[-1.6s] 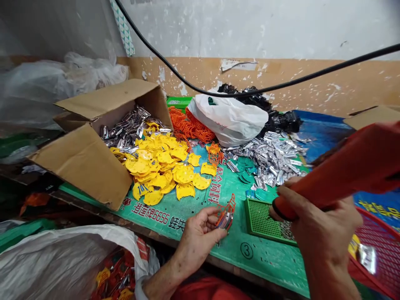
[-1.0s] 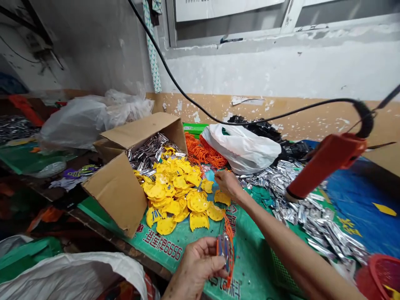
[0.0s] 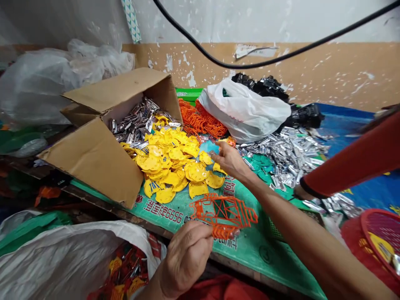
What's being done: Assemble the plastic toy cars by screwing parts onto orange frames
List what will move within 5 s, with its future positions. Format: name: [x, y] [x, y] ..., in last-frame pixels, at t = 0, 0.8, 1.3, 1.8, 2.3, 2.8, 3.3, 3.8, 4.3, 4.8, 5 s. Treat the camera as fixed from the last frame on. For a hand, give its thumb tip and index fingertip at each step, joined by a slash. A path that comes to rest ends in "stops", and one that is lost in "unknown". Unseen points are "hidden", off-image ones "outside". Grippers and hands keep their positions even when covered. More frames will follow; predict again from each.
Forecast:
orange toy car frame: [224, 213] [266, 248] [278, 262] [269, 274] [270, 276] [265, 272] [265, 268] [263, 270] [270, 281] stops
chrome side strip: hidden [255, 219] [263, 228] [255, 239] [257, 244] [256, 243] [256, 241] [255, 242] [255, 249] stops
left hand: [207, 239]/[215, 246] [237, 261]/[263, 270] [251, 270]/[274, 280] [256, 249]/[263, 233] [257, 255]/[256, 228] [259, 254]/[254, 249] [262, 253]/[254, 249] [260, 252]/[255, 251] [258, 255]/[261, 261] stops
right hand: [212, 155]/[214, 146] [260, 216]/[259, 220] [271, 239]/[260, 227] [269, 244]/[255, 233] [271, 244]/[262, 244] [271, 250]/[263, 250] [269, 248]/[262, 248] [267, 254]/[263, 252] [270, 259]/[275, 266] [268, 261]/[268, 265] [270, 260]/[268, 265]

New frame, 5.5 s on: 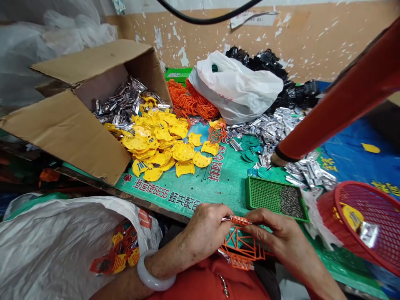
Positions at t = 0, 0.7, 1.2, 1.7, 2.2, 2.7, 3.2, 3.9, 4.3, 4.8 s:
orange electric screwdriver: [344, 90] [344, 90] [344, 90] [344, 90] [344, 90] [344, 90] [344, 90] [363, 77] [366, 123] [369, 161]
orange toy car frame: [241, 243] [239, 243] [240, 245] [236, 238] [235, 205] [235, 183] [231, 197] [223, 197] [231, 195] [234, 194]
chrome side strip: [233, 218] [232, 218] [234, 219] [233, 215] [233, 206] [234, 196] [221, 194] [221, 196] [229, 195] [232, 195]
left hand: [228, 221]/[235, 225] [227, 219]/[232, 225] [226, 224]/[238, 229] [227, 216]/[233, 221] [238, 207]/[243, 217] [236, 197]/[239, 201] [226, 189]/[227, 198] [228, 193]/[221, 204] [235, 193]/[229, 205] [238, 192]/[230, 207]
right hand: [243, 225]/[244, 229] [239, 222]/[238, 225] [239, 223]/[236, 223] [237, 217]/[234, 222] [254, 211]/[242, 205] [229, 222]/[218, 206] [253, 204]/[246, 200] [297, 93]/[315, 66] unknown

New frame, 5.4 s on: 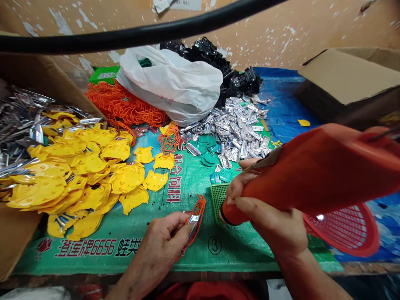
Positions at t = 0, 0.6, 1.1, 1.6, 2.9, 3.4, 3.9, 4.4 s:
orange electric screwdriver: [316, 175] [315, 184] hidden hidden hidden hidden [339, 192] [318, 184]
orange toy car frame: [196, 220] [196, 221] [197, 232] [192, 249] [194, 253] [190, 243] [189, 230] [184, 208]
chrome side strip: [193, 223] [194, 225] [194, 232] [194, 239] [196, 244] [191, 233] [183, 230] [177, 216]
left hand: [197, 220]/[194, 238] [196, 221]/[194, 238] [198, 229]/[196, 243] [197, 236]/[194, 247] [195, 242]/[194, 251] [194, 230]/[195, 240] [188, 246]/[189, 227] [177, 222]/[174, 198]
right hand: [229, 197]/[243, 213] [223, 203]/[240, 210] [260, 198]/[266, 166] [239, 244]/[244, 212] [185, 268]/[194, 197] unknown

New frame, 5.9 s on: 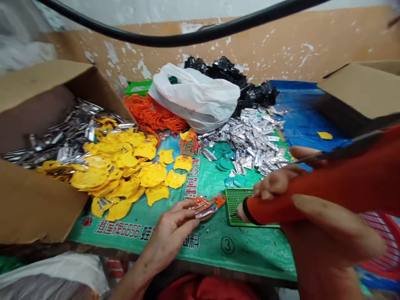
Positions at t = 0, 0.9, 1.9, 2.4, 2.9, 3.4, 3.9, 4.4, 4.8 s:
orange electric screwdriver: [328, 183] [286, 187] [290, 191] [290, 188] [292, 190] [294, 198] [293, 186] [310, 160] [286, 120]
orange toy car frame: [205, 208] [203, 224] [203, 225] [204, 224] [204, 226] [199, 226] [209, 228] [204, 219] [201, 221]
chrome side strip: [205, 212] [199, 221] [200, 222] [200, 221] [200, 222] [197, 225] [200, 225] [200, 222] [195, 221]
left hand: [199, 220]/[207, 217] [199, 225]/[199, 234] [203, 227]/[203, 232] [201, 226]/[203, 232] [201, 227]/[202, 235] [198, 228]/[195, 237] [196, 227]/[195, 236] [196, 227]/[201, 224] [190, 224]/[190, 229]
right hand: [295, 194]/[297, 153] [219, 221]/[231, 155] [202, 223]/[208, 183] [216, 221]/[223, 198] [208, 221]/[222, 165] [198, 227]/[213, 178] [194, 223]/[203, 179] [234, 179]/[263, 149] [232, 180]/[299, 131]

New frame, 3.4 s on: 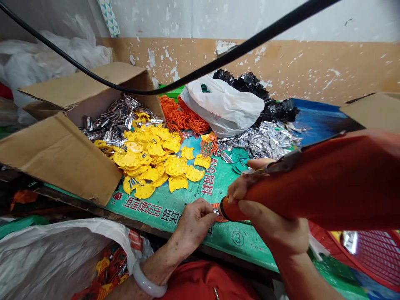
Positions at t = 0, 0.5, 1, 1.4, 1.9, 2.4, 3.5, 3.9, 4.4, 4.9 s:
orange electric screwdriver: [319, 183] [318, 176] [333, 161] [314, 132] [302, 112] [302, 112] [311, 144] [316, 161] [308, 168] [305, 167]
orange toy car frame: [219, 213] [227, 216] [225, 207] [222, 207] [210, 208] [213, 212] [220, 217] [226, 218] [227, 221] [228, 221]
chrome side strip: [217, 212] [219, 213] [221, 209] [217, 207] [208, 204] [212, 206] [220, 215] stops
left hand: [217, 214]/[215, 221] [216, 213]/[214, 220] [217, 212]/[221, 211] [213, 209]/[212, 212] [203, 208]/[205, 209] [204, 213]/[206, 223] [213, 217]/[217, 224] [216, 216]/[217, 224] stops
right hand: [237, 198]/[254, 165] [234, 195]/[245, 164] [273, 165]/[297, 148] [260, 173]/[325, 140] [221, 212]/[207, 194] [213, 223]/[210, 197] unknown

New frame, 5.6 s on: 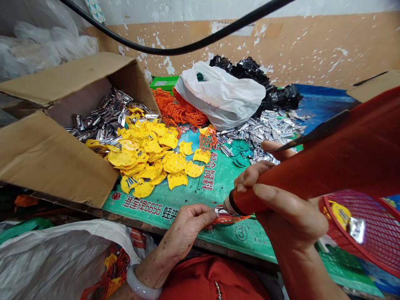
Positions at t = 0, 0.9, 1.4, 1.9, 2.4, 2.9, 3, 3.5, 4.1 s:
orange electric screwdriver: [325, 163] hidden hidden [308, 116] [352, 78] stops
orange toy car frame: [230, 218] [229, 221] [227, 221] [222, 213] [206, 207] [186, 217] [183, 223] [186, 223] [191, 204]
yellow plastic car shell: [195, 169] [195, 169] [195, 169] [195, 169] [195, 169] [191, 170] [189, 170] [207, 202] [221, 196]
left hand: [220, 213]/[220, 220] [219, 217]/[218, 222] [219, 217]/[217, 223] [209, 212]/[210, 218] [193, 200]/[185, 183] [180, 201]/[186, 193] [180, 204]/[183, 195] [182, 201]/[186, 194] [196, 214]/[203, 196]
right hand: [253, 183]/[264, 145] [242, 193]/[253, 158] [244, 199]/[256, 161] [255, 158]/[274, 133] [204, 219]/[206, 193] [200, 177]/[192, 176] [198, 179]/[192, 182] [210, 190]/[209, 187] [217, 217]/[220, 183]

